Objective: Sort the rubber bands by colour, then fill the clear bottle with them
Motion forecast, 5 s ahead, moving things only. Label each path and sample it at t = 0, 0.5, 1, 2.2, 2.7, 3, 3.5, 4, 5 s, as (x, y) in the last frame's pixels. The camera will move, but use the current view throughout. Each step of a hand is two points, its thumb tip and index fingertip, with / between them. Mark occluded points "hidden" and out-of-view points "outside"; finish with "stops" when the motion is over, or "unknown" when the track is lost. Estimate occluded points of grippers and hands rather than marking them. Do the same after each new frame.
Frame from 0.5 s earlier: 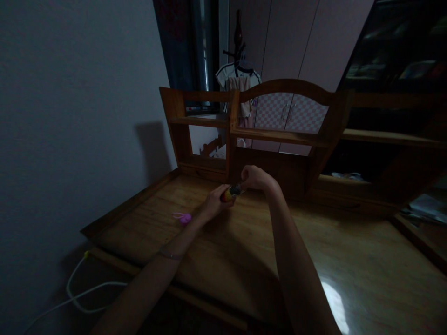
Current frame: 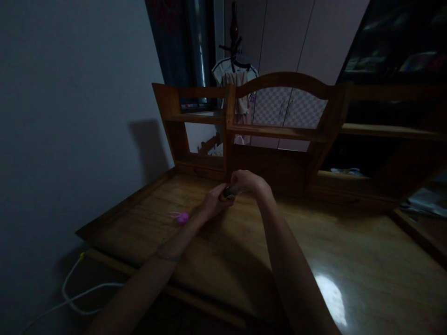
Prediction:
clear bottle of coloured rubber bands: (226, 195) (226, 193) (225, 190) (222, 185) (227, 188) (233, 194) (236, 195) (235, 197) (231, 196)
purple bottle cap with loop: (182, 217) (182, 217) (182, 217) (182, 217) (182, 215) (182, 213) (265, 179) (247, 185) (246, 188)
left hand: (233, 199)/(232, 189) (231, 199)/(231, 187) (231, 196)/(229, 188) (229, 191)/(226, 184) (227, 199)/(224, 196) (213, 209)/(213, 204) (238, 205)/(239, 196) (238, 206)/(239, 197) (235, 203)/(237, 189)
right hand: (235, 191)/(232, 185) (238, 189)/(237, 187) (237, 182)/(238, 179) (239, 167)/(230, 169) (173, 220)/(175, 216) (177, 211)/(183, 211) (266, 184)/(260, 175) (254, 191)/(243, 185) (241, 182)/(251, 193)

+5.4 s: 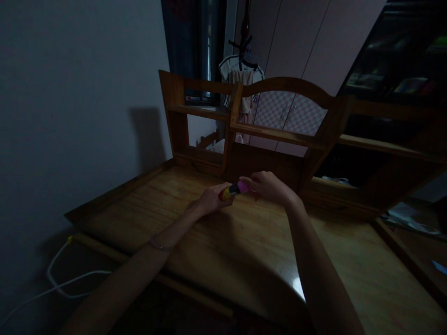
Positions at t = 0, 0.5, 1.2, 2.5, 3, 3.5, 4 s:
clear bottle of coloured rubber bands: (228, 192) (228, 191) (228, 192) (228, 194) (229, 193) (241, 194) (239, 193)
purple bottle cap with loop: (244, 186) (243, 186) (241, 185) (241, 185) (241, 183) (257, 174) (254, 174)
left hand: (232, 201)/(235, 188) (232, 200)/(234, 188) (232, 200)/(232, 187) (235, 202)/(233, 194) (233, 200)/(233, 192) (231, 184)/(245, 198) (235, 195)/(241, 201)
right hand: (243, 181)/(248, 190) (242, 179)/(246, 185) (241, 187)/(239, 179) (236, 190)/(243, 188) (237, 186)/(244, 189) (252, 175)/(254, 182) (248, 174)/(253, 182)

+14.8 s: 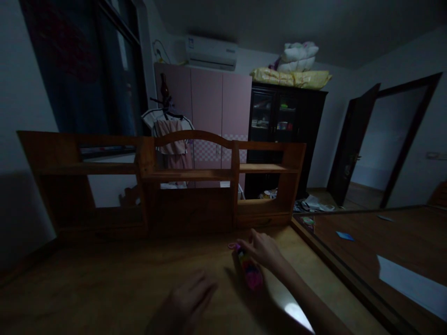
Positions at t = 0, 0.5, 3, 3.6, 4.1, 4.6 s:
clear bottle of coloured rubber bands: (248, 267) (246, 261) (270, 256) (246, 237) (216, 282) (218, 276)
purple bottle cap with loop: (238, 248) (238, 248) (261, 239) (234, 226) (198, 276) hidden
right hand: (243, 242)/(252, 243) (242, 255)/(250, 258) (270, 243)/(274, 233) (246, 244)/(247, 239) (223, 271)/(219, 282) (217, 290)/(215, 272)

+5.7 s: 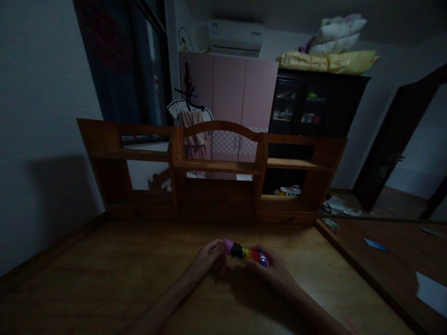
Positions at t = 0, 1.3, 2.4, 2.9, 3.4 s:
purple bottle cap with loop: (228, 247) (220, 252) (167, 230) (107, 245) (49, 298)
left hand: (225, 242)/(228, 246) (228, 246)/(228, 253) (173, 220)/(177, 228) (121, 227)/(110, 235) (125, 246)/(108, 251)

